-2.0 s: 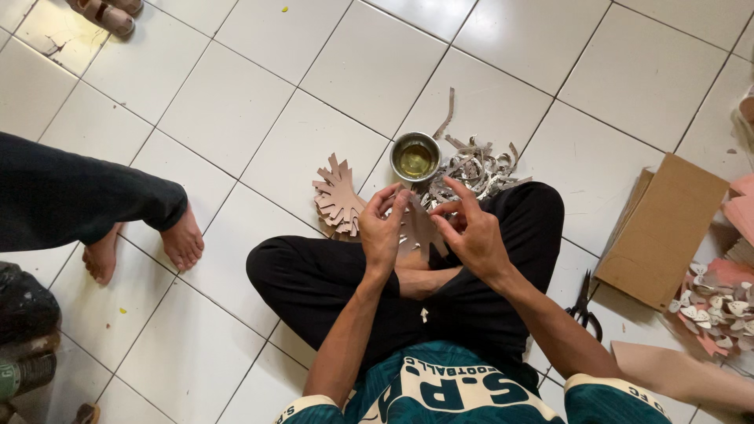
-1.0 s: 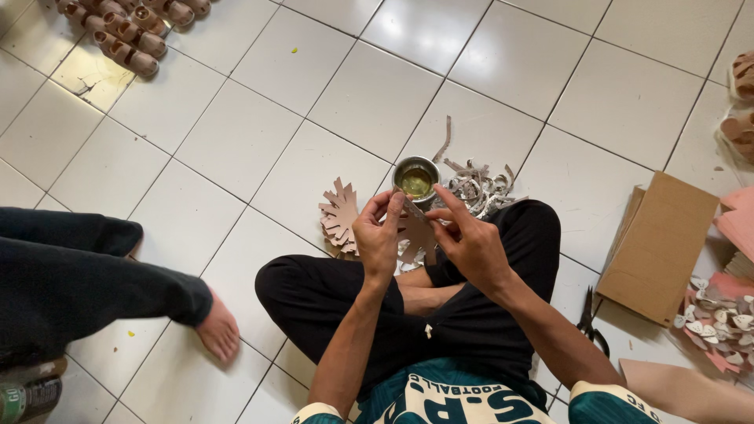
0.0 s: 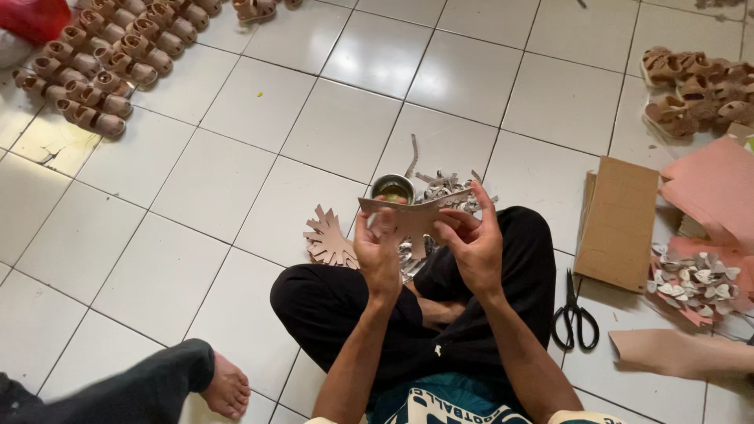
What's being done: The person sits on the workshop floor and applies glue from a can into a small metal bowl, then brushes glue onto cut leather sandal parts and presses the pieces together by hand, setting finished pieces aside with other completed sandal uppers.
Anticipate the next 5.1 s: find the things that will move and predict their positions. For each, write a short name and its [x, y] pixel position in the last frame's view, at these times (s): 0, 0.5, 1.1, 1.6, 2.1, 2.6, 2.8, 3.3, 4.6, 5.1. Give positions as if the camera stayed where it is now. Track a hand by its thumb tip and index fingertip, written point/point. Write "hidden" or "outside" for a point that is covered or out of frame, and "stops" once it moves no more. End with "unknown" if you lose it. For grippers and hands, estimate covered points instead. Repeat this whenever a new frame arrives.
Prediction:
tan leather sandal upper cutout: [413, 220] [424, 224] [412, 230] stops
left hand: [387, 213]/[384, 200] [409, 219]/[403, 212] [396, 224]/[390, 218] [395, 225]/[388, 221] [405, 224]/[397, 219] [397, 222]/[400, 217] [394, 219]/[398, 212] [387, 217]/[391, 209] [399, 235]/[396, 226] [396, 232]/[393, 223]
right hand: [440, 226]/[475, 183] [442, 208]/[473, 168] [445, 201]/[467, 166] [446, 196]/[461, 171] [423, 220]/[439, 180] [428, 218]/[447, 185] [430, 219]/[449, 186] [432, 221]/[451, 188] [448, 208]/[467, 178] [433, 213]/[447, 182]

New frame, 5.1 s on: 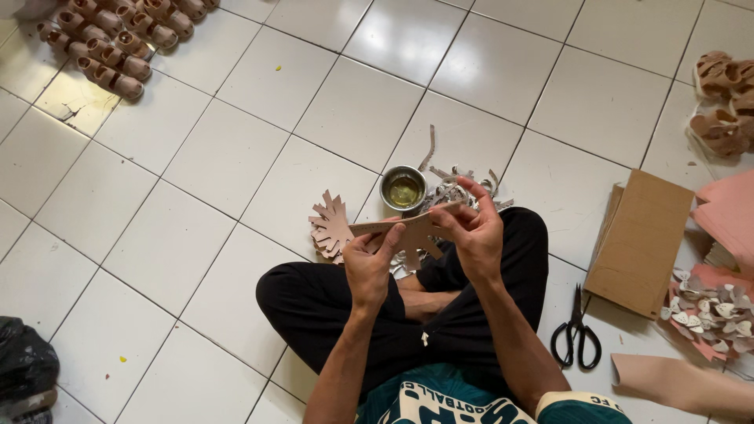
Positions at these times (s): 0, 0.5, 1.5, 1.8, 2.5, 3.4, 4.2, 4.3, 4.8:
tan leather sandal upper cutout: [416, 234] [373, 184] [342, 149] stops
tan leather sandal upper cutout: hidden hidden [347, 236] [356, 236] [385, 263] [392, 274] [390, 273] [389, 273] [389, 229]
left hand: [399, 230]/[398, 220] [356, 170]/[351, 161] [337, 220]/[325, 209] [348, 224]/[349, 218] [372, 266]/[379, 220] [378, 272]/[389, 224] [375, 274]/[386, 223] [376, 273]/[387, 222] [380, 246]/[378, 224]
right hand: [440, 215]/[459, 183] [508, 189]/[507, 168] [378, 209]/[392, 192] [398, 222]/[409, 198] [455, 250]/[411, 212] [446, 266]/[414, 221] [442, 293]/[406, 256] [437, 286]/[404, 246] [414, 266]/[419, 231]

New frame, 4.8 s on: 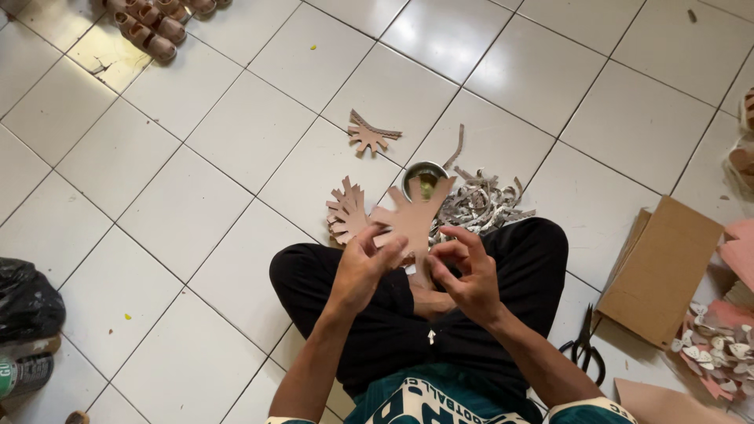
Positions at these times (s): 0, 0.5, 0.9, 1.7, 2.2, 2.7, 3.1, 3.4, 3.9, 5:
tan leather sandal upper cutout: [411, 224] [412, 221] [411, 221] [408, 214] [399, 206] [392, 197] [341, 187] [341, 197] [394, 218] [440, 260]
left hand: [401, 239]/[399, 217] [401, 247]/[408, 235] [401, 246]/[408, 235] [395, 240]/[404, 229] [392, 233]/[400, 221] [386, 226]/[391, 214] [350, 210]/[348, 197] [336, 207]/[333, 201] [384, 214]/[382, 209] [430, 231]/[438, 224]
right hand: [432, 264]/[442, 229] [432, 265]/[425, 239] [436, 264]/[429, 247] [434, 266]/[420, 256] [438, 266]/[421, 252] [428, 277]/[412, 262] [445, 269]/[437, 251] [479, 235]/[494, 212] [460, 176]/[479, 145] [500, 198]/[525, 158]

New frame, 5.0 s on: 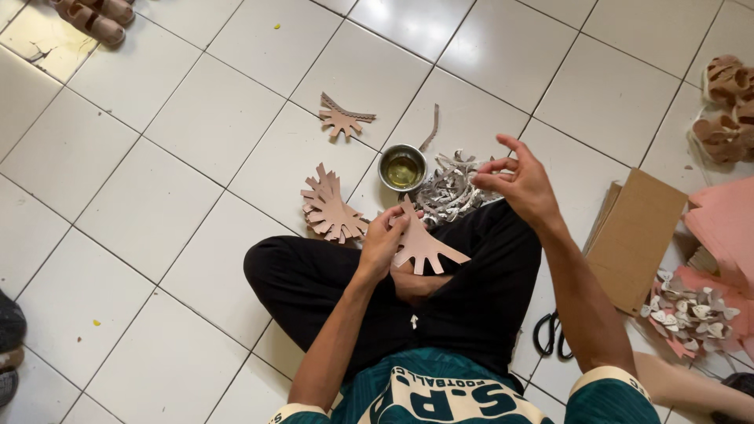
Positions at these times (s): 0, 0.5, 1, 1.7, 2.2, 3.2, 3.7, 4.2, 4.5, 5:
tan leather sandal upper cutout: [419, 244] [422, 245] [420, 244] [420, 246] [421, 244] [416, 234] [411, 230] [409, 231] stops
thin scalloped leather strip: hidden [419, 209] [422, 224] [427, 222] [424, 210] [412, 211] [410, 211] [409, 212] [407, 211] [401, 207]
left hand: [409, 216]/[416, 208] [409, 214]/[420, 207] [404, 206]/[421, 204] [419, 206]/[424, 206] [409, 207]/[415, 204] [398, 195]/[406, 189] [390, 194]/[399, 191] [395, 199]/[399, 195] [390, 198]/[396, 193] [386, 198]/[391, 194]
right hand: [476, 178]/[500, 136] [438, 224]/[446, 179] [441, 237]/[446, 190] [442, 225]/[454, 190] [441, 210]/[446, 178] [423, 223]/[435, 192] [424, 224]/[429, 194] [422, 223]/[424, 193] [418, 224]/[422, 190] [414, 221]/[409, 188]

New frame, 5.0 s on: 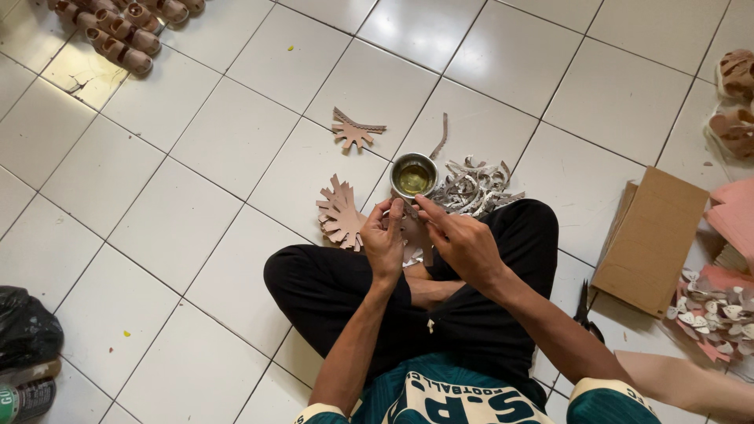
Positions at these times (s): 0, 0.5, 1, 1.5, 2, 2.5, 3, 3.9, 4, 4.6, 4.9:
tan leather sandal upper cutout: [416, 237] [413, 232] [416, 223] [418, 224] stops
thin scalloped leather strip: [413, 213] [416, 213] [416, 208] [419, 209] [418, 210] [417, 208] [424, 208] [431, 208] [432, 208] [435, 210] [427, 204]
left hand: [399, 205]/[403, 201] [407, 211]/[402, 203] [405, 213]/[395, 208] [404, 216]/[396, 212] [413, 220]/[402, 213] [408, 218]/[398, 211] [408, 216]/[404, 206] [412, 215]/[413, 208] [406, 209]/[412, 204] [392, 206]/[396, 191] [410, 208]/[412, 198]
right hand: [427, 226]/[421, 193] [427, 226]/[431, 186] [455, 201]/[473, 170] [440, 212]/[465, 172] [446, 204]/[461, 174] [460, 197]/[474, 166] [435, 213]/[454, 179] [437, 214]/[456, 187] stops

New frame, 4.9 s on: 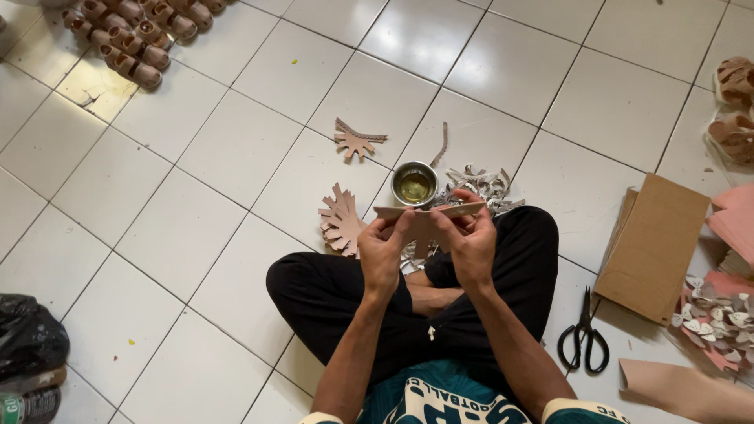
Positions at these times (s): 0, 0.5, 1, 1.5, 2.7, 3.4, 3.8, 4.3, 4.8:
tan leather sandal upper cutout: [423, 228] [425, 231] [424, 231] [420, 231] [356, 129] [355, 148] stops
tan leather sandal upper cutout: hidden hidden hidden hidden hidden [362, 231] [367, 228] [384, 241] [402, 266]
thin scalloped leather strip: [426, 211] [423, 215] [422, 215] [421, 216] [363, 120] [356, 138] stops
left hand: [410, 215]/[412, 205] [416, 221]/[401, 201] [412, 223]/[397, 205] [402, 220]/[394, 202] [353, 121]/[336, 116] [350, 207]/[341, 175] [366, 218]/[348, 204] [374, 237]/[373, 207] [385, 263]/[395, 218]
right hand: [438, 215]/[456, 191] [437, 215]/[453, 192] [458, 206]/[469, 187] [432, 220]/[452, 187] [449, 230]/[461, 203] [387, 194]/[404, 176] [403, 210]/[412, 186] [409, 213]/[425, 203] [463, 237]/[423, 208]

